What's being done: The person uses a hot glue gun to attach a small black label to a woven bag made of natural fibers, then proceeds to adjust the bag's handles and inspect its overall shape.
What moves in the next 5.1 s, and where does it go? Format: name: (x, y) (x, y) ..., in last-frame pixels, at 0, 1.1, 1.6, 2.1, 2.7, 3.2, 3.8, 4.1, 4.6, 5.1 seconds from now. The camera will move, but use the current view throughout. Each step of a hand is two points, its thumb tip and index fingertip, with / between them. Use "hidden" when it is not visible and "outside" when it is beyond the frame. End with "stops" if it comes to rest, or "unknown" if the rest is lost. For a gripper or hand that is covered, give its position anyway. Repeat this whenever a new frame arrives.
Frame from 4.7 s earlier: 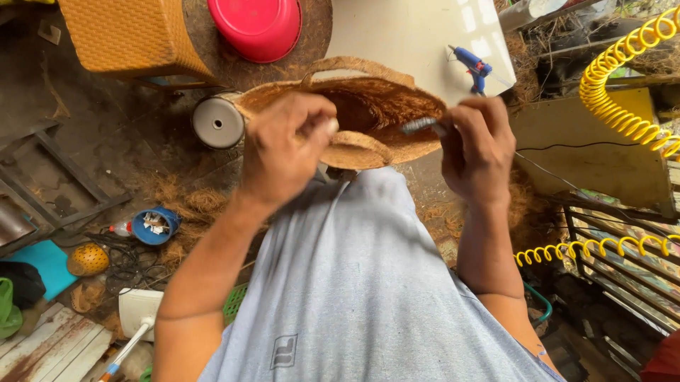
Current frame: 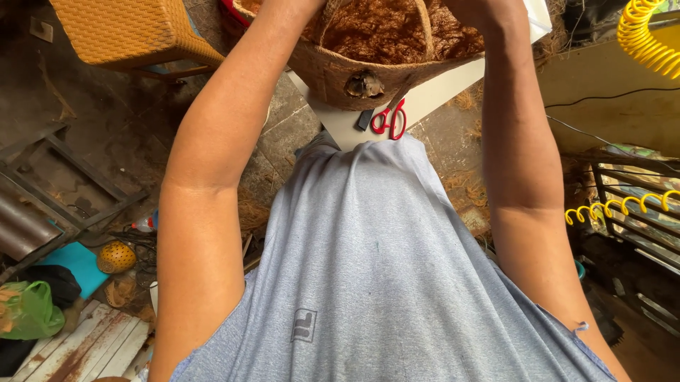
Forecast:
woven natural-fiber bag: hidden hidden (374, 70) (375, 78) (372, 79) (370, 79) (373, 78) (377, 73) (388, 76) (404, 78)
small black label: hidden hidden hidden hidden (400, 19) (400, 19) (400, 20) (400, 20) (400, 23) (408, 30)

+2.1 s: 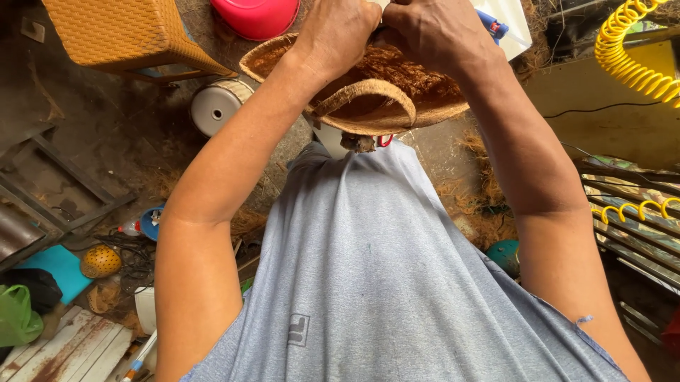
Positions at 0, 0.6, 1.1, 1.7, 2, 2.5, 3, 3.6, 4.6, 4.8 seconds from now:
woven natural-fiber bag: (361, 85) (359, 86) (357, 86) (360, 85) (362, 80) (372, 83) (386, 85) (366, 89) (362, 94) (357, 90)
left hand: (349, 11)/(360, 25) (351, 20)/(362, 30) (351, 27)/(358, 38) (360, 20)/(360, 38) (345, 27)/(378, 6) (328, 44)/(347, 15) (317, 46)/(326, 33) (385, 49)/(367, 36) (349, 35)/(351, 56) (353, 45)/(349, 52)
right hand: (381, 27)/(389, 27) (381, 27)/(399, 23) (393, 29)/(400, 33) (390, 27)/(394, 29) (413, 53)/(399, 13) (458, 36)/(454, 34) (461, 35)/(462, 25) (410, 45)/(414, 34) (403, 48)/(390, 22) (389, 36)/(385, 29)

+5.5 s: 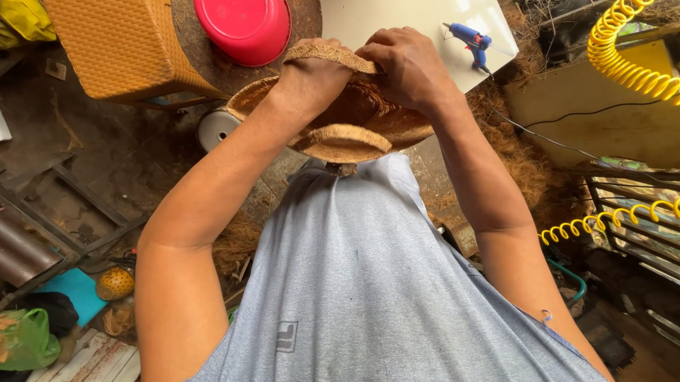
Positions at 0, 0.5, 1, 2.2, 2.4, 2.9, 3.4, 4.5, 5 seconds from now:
woven natural-fiber bag: (342, 111) (343, 109) (344, 113) (364, 87) (364, 84) (349, 77) (348, 73) (368, 93) (361, 95)
small black label: hidden hidden hidden (365, 47) (365, 45) (358, 30) hidden hidden hidden
left hand: (340, 54)/(334, 62) (328, 57)/(321, 76) (332, 66)/(321, 90) (298, 52)/(298, 37) (299, 46)/(298, 35) unknown
right hand: (374, 68)/(356, 56) (364, 62)/(371, 60) (357, 69)/(349, 55) (454, 44)/(452, 16) (450, 57)/(453, 44) (367, 49)/(358, 38) (359, 34)/(354, 31) (352, 29)/(354, 27) (356, 57)/(363, 51)

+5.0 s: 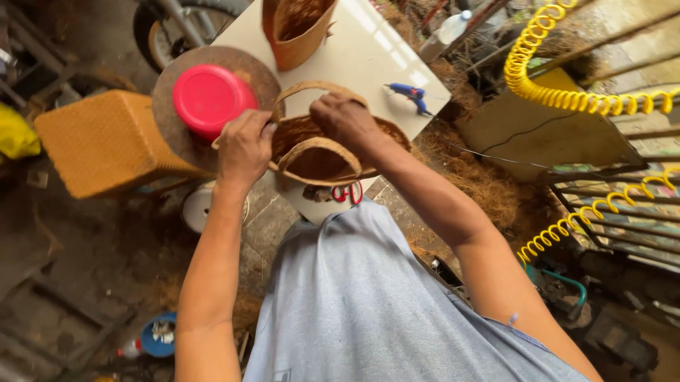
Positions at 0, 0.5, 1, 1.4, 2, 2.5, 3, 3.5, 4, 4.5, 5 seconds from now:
woven natural-fiber bag: (324, 151) (317, 150) (319, 158) (315, 158) (315, 159) (319, 162) (297, 144) (282, 153) (285, 146) (277, 140) (288, 140)
small black label: hidden (322, 117) hidden hidden hidden hidden hidden (247, 166) (257, 168) (268, 170) (278, 176)
left hand: (274, 125)/(272, 116) (274, 128)/(271, 116) (307, 130)/(331, 110) (321, 116)/(307, 133) (324, 123)/(312, 137) (305, 127)/(285, 121) (264, 124)/(264, 119) (255, 175)/(250, 152) (282, 177)/(269, 151) (195, 163)/(232, 142) (241, 150)/(247, 159)
right hand: (314, 123)/(318, 117) (363, 129)/(365, 70) (341, 122)/(337, 102) (342, 122)/(337, 105) (342, 125)/(334, 105) (344, 119)/(336, 99) (420, 119)/(420, 111) (358, 172)/(357, 147) (324, 151)/(321, 124) (331, 134)/(325, 112) (382, 207)/(380, 200)

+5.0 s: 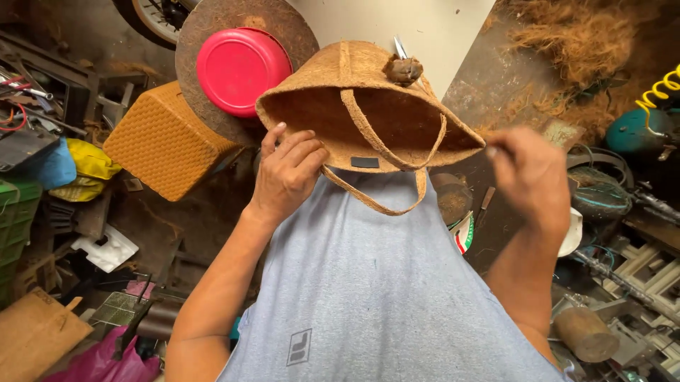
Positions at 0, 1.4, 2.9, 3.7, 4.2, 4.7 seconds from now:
woven natural-fiber bag: (361, 115) (365, 90) (347, 117) (343, 115) (342, 111) (343, 109)
small black label: (364, 162) hidden (355, 171) (354, 161) (348, 161) hidden
left hand: (316, 149)/(324, 154) (339, 107)/(306, 107) (322, 178)/(327, 184) (315, 173)/(321, 178) (315, 171)/(324, 176) (321, 170)/(326, 176)
right hand: (494, 151)/(489, 143) (371, 106)/(395, 115) (361, 165)/(371, 172) (357, 164)/(375, 164) (350, 160)/(357, 162) (346, 156)/(356, 160)

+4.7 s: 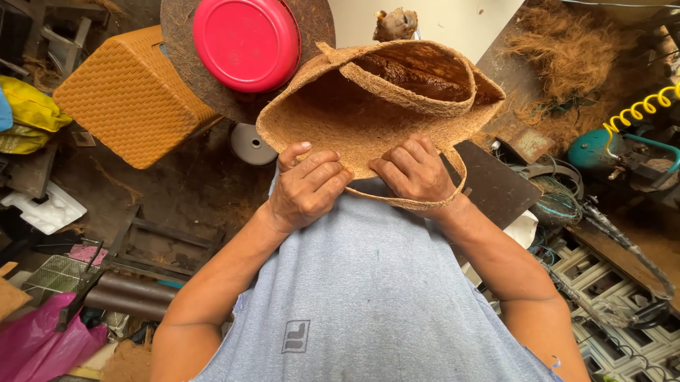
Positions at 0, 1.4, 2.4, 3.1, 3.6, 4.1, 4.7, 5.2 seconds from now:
woven natural-fiber bag: (377, 110) (376, 107) (370, 108) (371, 111) (368, 110) (371, 115) (374, 96) (378, 100)
left hand: (347, 176)/(348, 180) (352, 161)/(345, 170) (346, 160)/(341, 170) (345, 169)/(343, 175) (337, 173)/(340, 173) (337, 176)/(345, 185) (350, 154)/(347, 158) (356, 161)/(351, 169)
right hand: (372, 161)/(380, 165) (378, 150)/(381, 156) (363, 167)/(378, 147) (370, 161)/(379, 160) (392, 197)/(391, 187) (477, 170)/(479, 165) (422, 191)/(416, 188) (383, 156)/(390, 157)

